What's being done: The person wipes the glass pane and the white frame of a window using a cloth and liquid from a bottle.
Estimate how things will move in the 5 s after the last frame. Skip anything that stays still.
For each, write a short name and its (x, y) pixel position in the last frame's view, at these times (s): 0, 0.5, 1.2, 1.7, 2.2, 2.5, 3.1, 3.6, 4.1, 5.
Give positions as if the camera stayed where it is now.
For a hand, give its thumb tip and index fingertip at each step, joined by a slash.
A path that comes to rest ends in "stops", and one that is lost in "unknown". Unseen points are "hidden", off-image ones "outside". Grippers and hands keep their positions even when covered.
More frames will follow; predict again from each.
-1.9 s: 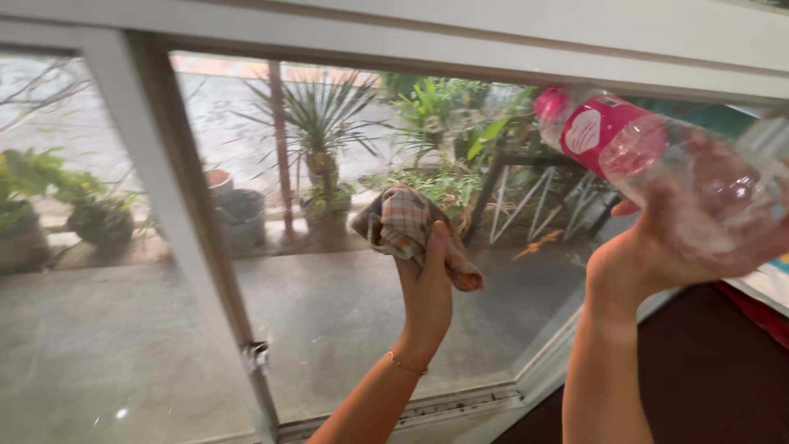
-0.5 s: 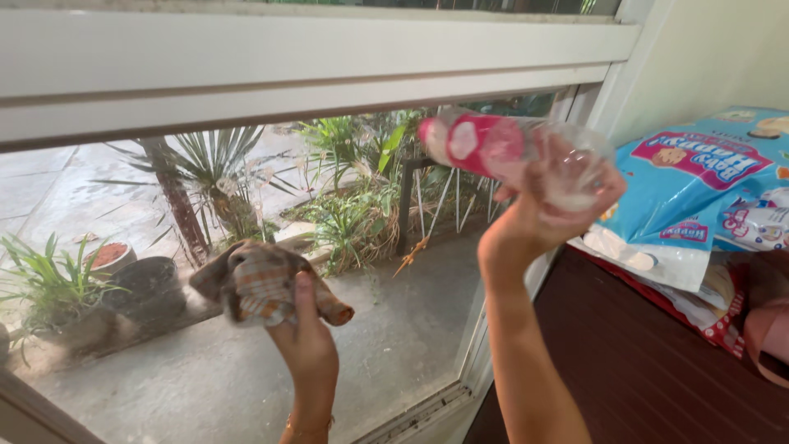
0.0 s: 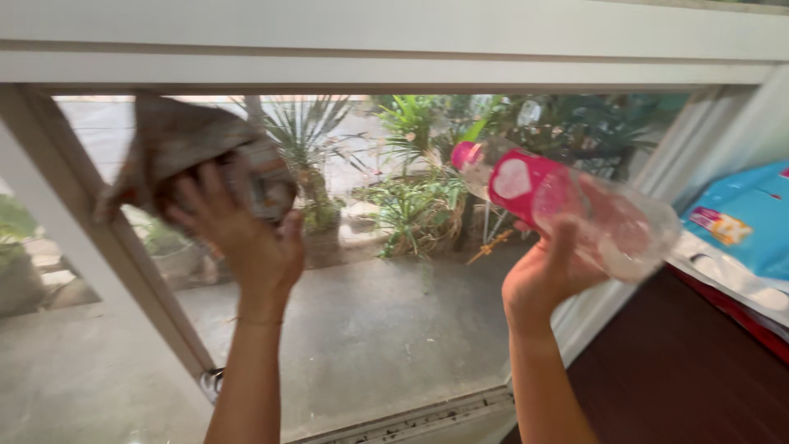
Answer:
plaid cloth: (203, 158) (514, 130) (406, 110) (621, 108) (590, 170) (592, 188) (614, 177) (585, 245) (613, 156) (591, 164)
clear plastic bottle with pink label: (570, 210) (638, 234) outside (776, 303) outside outside outside outside outside (773, 203)
left hand: (294, 206)/(228, 162) (541, 207)/(540, 159) (480, 168)/(464, 109) (621, 159)/(631, 118) (598, 218)/(605, 202) (601, 227)/(606, 211) (627, 227)/(639, 207) (595, 272)/(631, 255) (664, 203)/(680, 169) (629, 211)/(633, 169)
right hand: (565, 220)/(631, 200) (652, 262)/(710, 239) outside (770, 340)/(743, 309) outside outside outside outside outside (751, 210)/outside

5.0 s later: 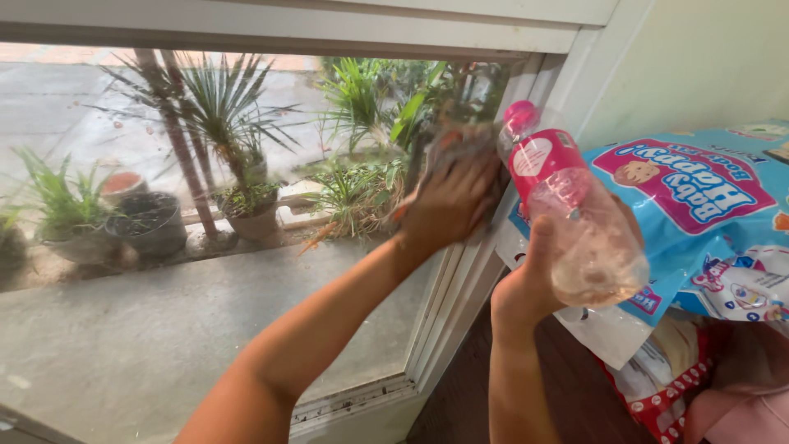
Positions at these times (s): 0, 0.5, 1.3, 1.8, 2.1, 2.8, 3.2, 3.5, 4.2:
plaid cloth: (454, 154) (394, 131) (231, 214) (204, 322) (302, 262) (313, 296) (302, 288) (263, 206) (334, 247)
clear plastic bottle with pink label: (570, 207) (505, 211) (417, 237) (391, 274) (371, 261) (356, 315) (370, 305) (390, 315) (412, 274)
left hand: (491, 206)/(492, 161) (416, 174)/(406, 125) (245, 255)/(231, 210) (243, 339)/(213, 310) (319, 296)/(316, 260) (321, 322)/(337, 290) (308, 320)/(317, 291) (296, 260)/(274, 205) (338, 275)/(353, 242)
right hand: (544, 216)/(612, 211) (480, 212)/(529, 196) (397, 251)/(449, 232) (379, 292)/(406, 269) (364, 274)/(421, 247) (352, 329)/(394, 309) (362, 325)/(399, 304) (385, 329)/(415, 308) (409, 282)/(435, 264)

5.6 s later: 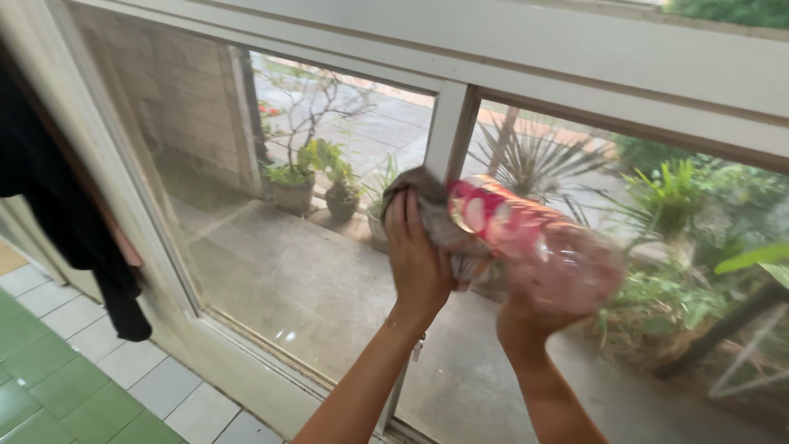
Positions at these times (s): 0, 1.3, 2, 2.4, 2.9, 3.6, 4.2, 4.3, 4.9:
plaid cloth: (432, 216) (480, 179) (463, 354) (469, 349) (466, 371) (487, 387) (540, 236) (560, 198) (506, 224)
clear plastic bottle with pink label: (533, 244) (590, 317) (597, 343) (570, 352) (558, 367) (572, 377) (608, 398) (611, 396) (664, 415)
left hand: (440, 239)/(409, 196) (471, 175)/(447, 144) (455, 363)/(436, 340) (461, 364)/(441, 343) (456, 364)/(444, 363) (476, 364)/(481, 362) (584, 262)/(547, 241) (606, 223)/(560, 190) (551, 262)/(523, 208)
right hand: (498, 246)/(567, 241) (656, 345)/(616, 320) (641, 386)/(625, 371) (619, 396)/(591, 384) (613, 410)/(584, 396) (627, 419)/(600, 403) (664, 438)/(636, 415) (665, 437)/(636, 413) outside

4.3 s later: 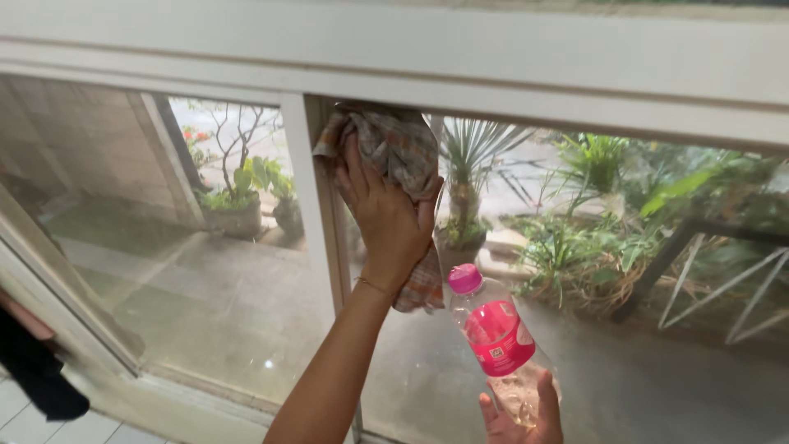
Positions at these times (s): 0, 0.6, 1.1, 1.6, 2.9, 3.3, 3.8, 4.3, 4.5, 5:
plaid cloth: (392, 166) (352, 203) (543, 246) (406, 232) (695, 393) (634, 230) (636, 408) (479, 342) (425, 304) (414, 302)
clear plastic bottle with pink label: (503, 345) (540, 352) (669, 301) (508, 326) outside outside outside (635, 416) (562, 376) (516, 358)
left hand: (437, 183)/(393, 159) (407, 233)/(365, 184) (582, 303)/(596, 253) (455, 260)/(412, 222) (681, 435)/(725, 408) (674, 276)/(630, 196) outside/(646, 411) (480, 368)/(491, 333) (441, 329)/(429, 291) (437, 318)/(413, 301)
right hand: (548, 372)/(527, 355) (594, 389)/(582, 372) (715, 365)/(736, 350) (501, 359)/(551, 345) outside outside outside (592, 415)/(637, 406) (526, 384)/(562, 368) (486, 367)/(516, 350)

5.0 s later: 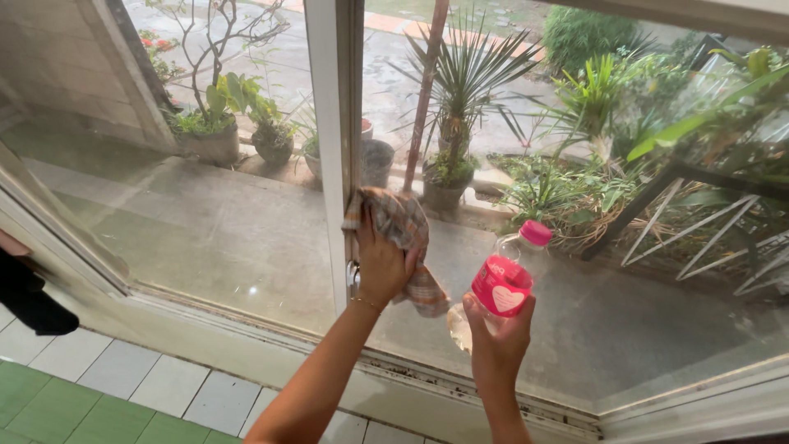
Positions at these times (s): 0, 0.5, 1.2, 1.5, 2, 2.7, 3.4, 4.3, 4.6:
plaid cloth: (397, 232) (389, 192) (428, 53) (356, 188) (123, 254) (84, 243) (23, 231) (185, 263) (189, 246)
clear plastic bottle with pink label: (501, 289) (478, 284) (429, 267) (398, 265) (68, 137) outside outside outside outside
left hand: (420, 248)/(396, 230) (414, 210)/(392, 169) (413, 107)/(406, 74) (318, 244)/(324, 180) (127, 257)/(120, 226) (66, 254)/(27, 219) (3, 243)/outside (137, 140)/(104, 114) (207, 167)/(193, 145)
right hand: (470, 297)/(501, 281) (448, 299)/(477, 279) (395, 278)/(428, 255) (378, 287)/(402, 252) (91, 108)/(48, 111) outside outside outside (27, 60)/outside

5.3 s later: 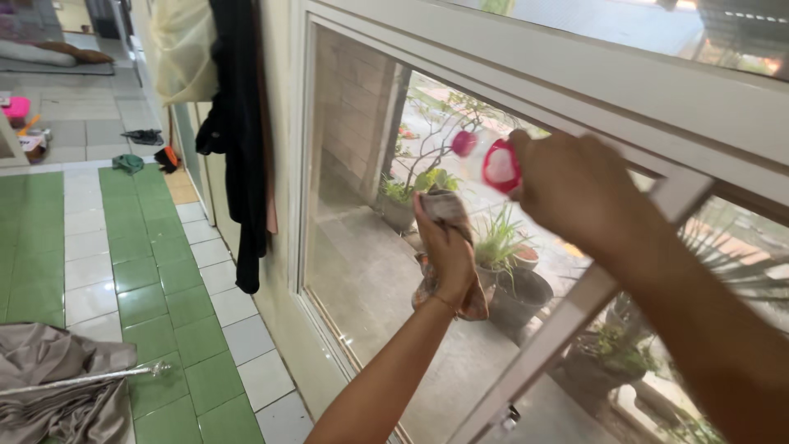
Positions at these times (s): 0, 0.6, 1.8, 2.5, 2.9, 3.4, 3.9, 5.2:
plaid cloth: (450, 241) (370, 144) (343, 89) (350, 72) (370, 173) (350, 64) (454, 105) (504, 168)
clear plastic bottle with pink label: (508, 166) (380, 57) (380, 124) (396, 165) (401, 174) (400, 191) (475, 207) (610, 280)
left hand: (449, 219)/(418, 191) (340, 132)/(354, 117) (342, 75)/(310, 59) (353, 78)/(345, 37) (391, 181)/(383, 151) (363, 62)/(332, 31) (472, 128)/(452, 70) (540, 199)/(556, 156)
right hand: (515, 188)/(524, 152) (373, 72)/(376, 73) (373, 127)/(383, 116) (387, 167)/(406, 160) (391, 174)/(408, 166) (390, 193)/(407, 187) (451, 216)/(483, 199) (581, 284)/(635, 277)

